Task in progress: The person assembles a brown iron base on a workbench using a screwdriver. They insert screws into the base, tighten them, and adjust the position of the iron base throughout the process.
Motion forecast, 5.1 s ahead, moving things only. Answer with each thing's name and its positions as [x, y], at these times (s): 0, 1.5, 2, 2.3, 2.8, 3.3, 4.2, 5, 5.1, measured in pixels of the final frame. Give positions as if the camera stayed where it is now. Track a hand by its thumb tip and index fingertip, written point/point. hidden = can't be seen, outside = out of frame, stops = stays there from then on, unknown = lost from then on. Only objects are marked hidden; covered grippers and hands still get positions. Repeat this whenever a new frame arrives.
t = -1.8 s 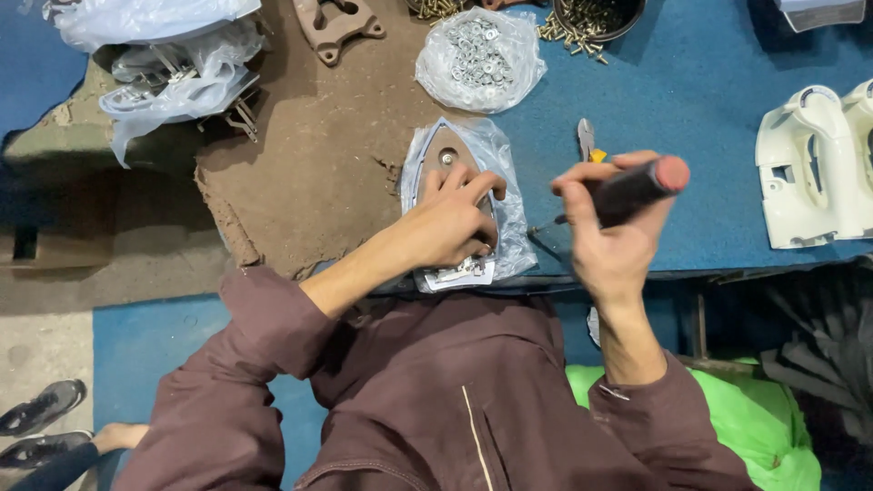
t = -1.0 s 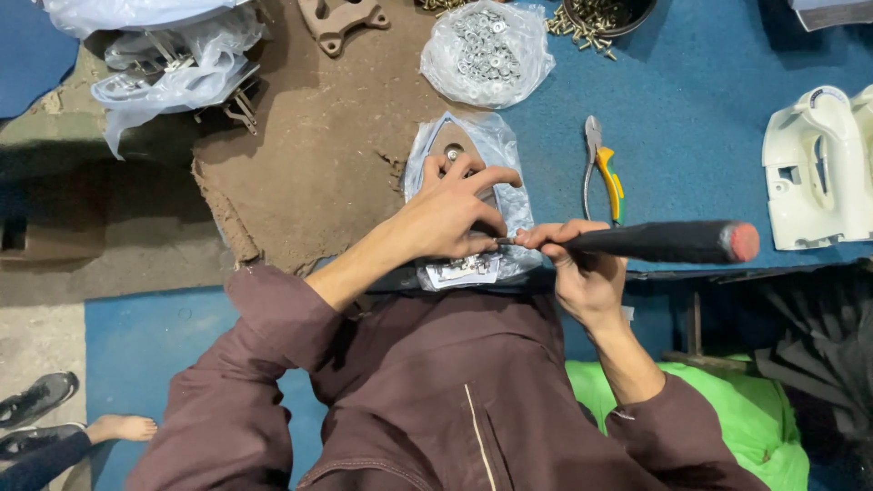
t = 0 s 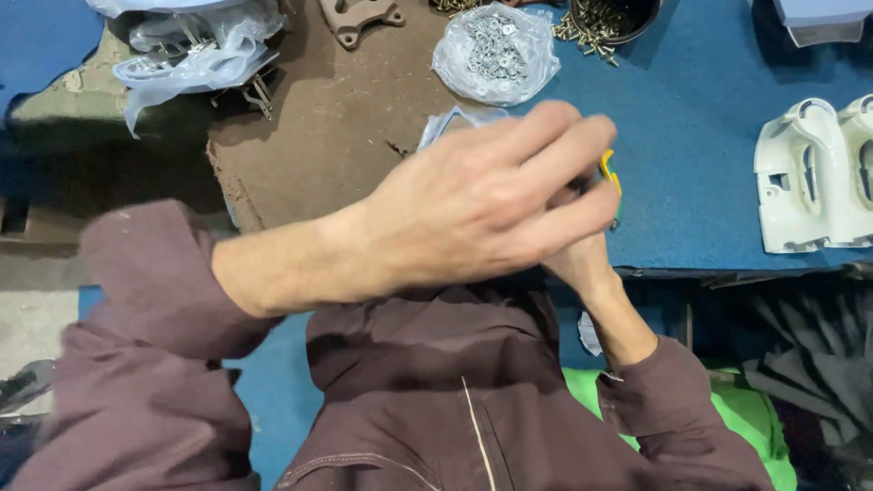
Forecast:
black screwdriver with red cap: hidden [552, 176] [553, 182] [621, 196] [589, 183] [545, 211] [687, 231] [690, 218] [693, 220]
brown iron base: [450, 130] [463, 181] [466, 182] [465, 179] [465, 178] [462, 175] [466, 190] stops
left hand: [575, 167]/[584, 182] [435, 239]/[453, 185] [442, 253]/[457, 187] [440, 249]/[458, 182] [438, 249]/[453, 185] [437, 239]/[453, 188] [579, 44]/[588, 51] [419, 235]/[429, 227] [427, 235]/[436, 228]
right hand: [516, 216]/[535, 211] [525, 142]/[540, 160] [501, 164]/[532, 196] [657, 268]/[628, 231] [550, 142]/[578, 169] [489, 202]/[512, 218] [673, 187]/[682, 218] [618, 201]/[605, 198] [621, 204]/[616, 197]

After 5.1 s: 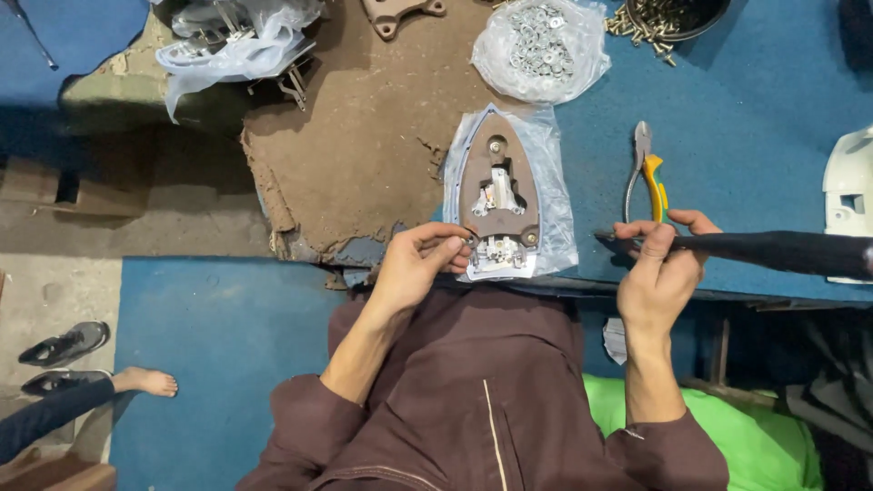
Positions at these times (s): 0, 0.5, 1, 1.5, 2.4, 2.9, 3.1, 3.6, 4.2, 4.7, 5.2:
black screwdriver with red cap: [750, 247] [645, 210] [585, 183] [581, 182] [566, 179] [542, 188] [561, 167] [493, 211] [560, 201] [529, 177] [527, 177]
brown iron base: [499, 194] [499, 194] [499, 194] [499, 194] [499, 194] [496, 178] [496, 172] [499, 172] [498, 175] [497, 171] [499, 165]
small brass screw: [471, 241] [469, 238] [465, 241] hidden hidden [485, 224] stops
left hand: [457, 240]/[466, 233] [464, 233]/[452, 215] [465, 241]/[449, 218] [613, 178]/[488, 172] [564, 221]/[598, 176] [489, 245]/[488, 187] [491, 243]/[492, 176] [487, 220]/[487, 183] [490, 239]/[489, 184] [492, 237]/[488, 184] [490, 220]/[488, 179]
right hand: [669, 224]/[663, 214] [534, 224]/[534, 206] [490, 217]/[495, 205] [484, 231]/[495, 227] [669, 278]/[706, 30] [502, 212]/[528, 217] [489, 144]/[530, 179] [437, 217]/[467, 189] [527, 193]/[562, 183] [484, 153]/[517, 160] [459, 177]/[495, 187]

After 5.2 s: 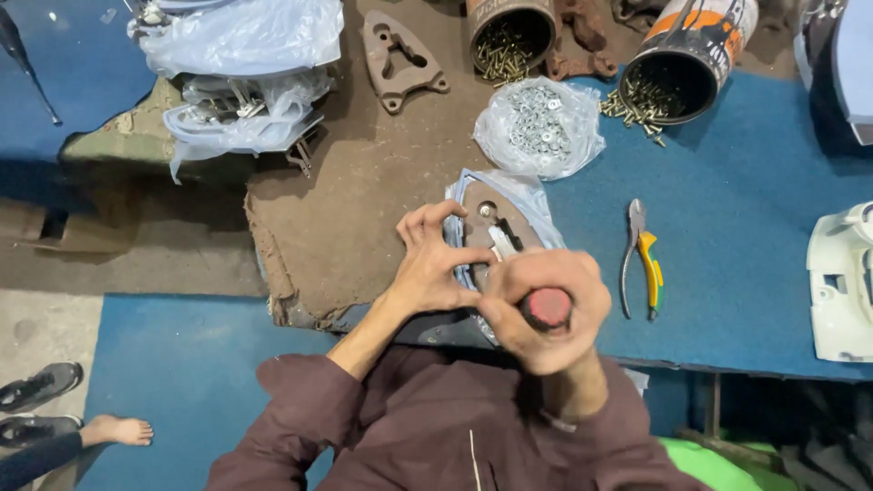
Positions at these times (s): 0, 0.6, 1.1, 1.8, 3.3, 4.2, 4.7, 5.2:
black screwdriver with red cap: [540, 308] [569, 347] [656, 317] [563, 170] [624, 312] [570, 358] [564, 334] [551, 309]
brown iron base: [501, 245] [505, 250] [510, 261] [503, 273] [505, 269] [500, 264] [491, 255] [497, 255]
left hand: [491, 298]/[490, 259] [501, 306]/[492, 262] [507, 312]/[500, 261] [503, 213]/[514, 198] [482, 313]/[481, 286] [481, 312]/[476, 306] [481, 305]/[491, 261] [483, 317]/[490, 268]
right hand: [473, 305]/[508, 313] [534, 401]/[549, 373] [595, 305]/[618, 301] [583, 98]/[608, 113] [624, 281]/[641, 313] [564, 342]/[580, 334] [599, 425]/[582, 365] [487, 303]/[526, 314]

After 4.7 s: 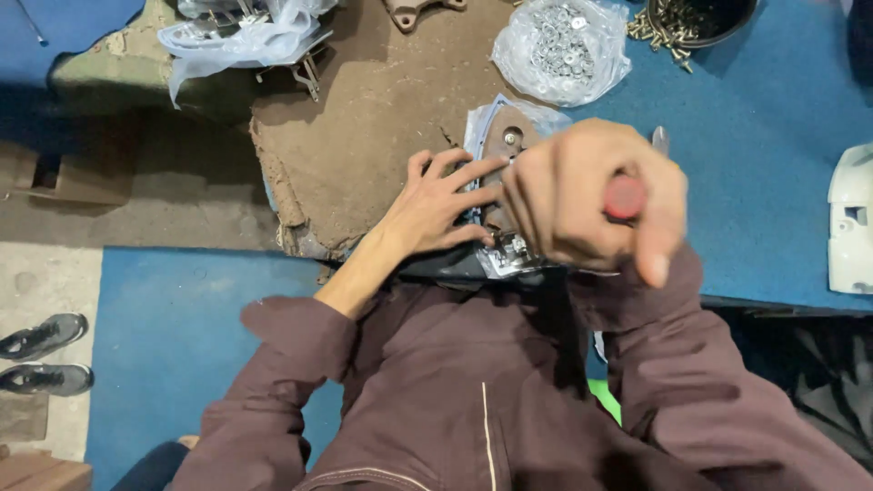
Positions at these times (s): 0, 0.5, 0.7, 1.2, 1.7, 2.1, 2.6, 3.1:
black screwdriver with red cap: [614, 199] [591, 193] [557, 185] [713, 176] [744, 163] [754, 154] [731, 221] [718, 198]
brown iron base: [507, 184] [514, 184] [513, 191] [522, 195] [524, 189] stops
left hand: [495, 237]/[507, 192] [497, 248]/[506, 199] [495, 247]/[488, 201] [571, 220]/[577, 221] [552, 220]/[577, 220] [570, 222]/[579, 215] [570, 213]/[578, 192] [569, 209]/[577, 191]
right hand: [651, 280]/[628, 238] [523, 188]/[563, 203] [504, 143]/[535, 162] [747, 95]/[750, 121] [732, 223]/[724, 198] [746, 219]/[736, 194] [815, 295]/[737, 257] [751, 132]/[732, 175]

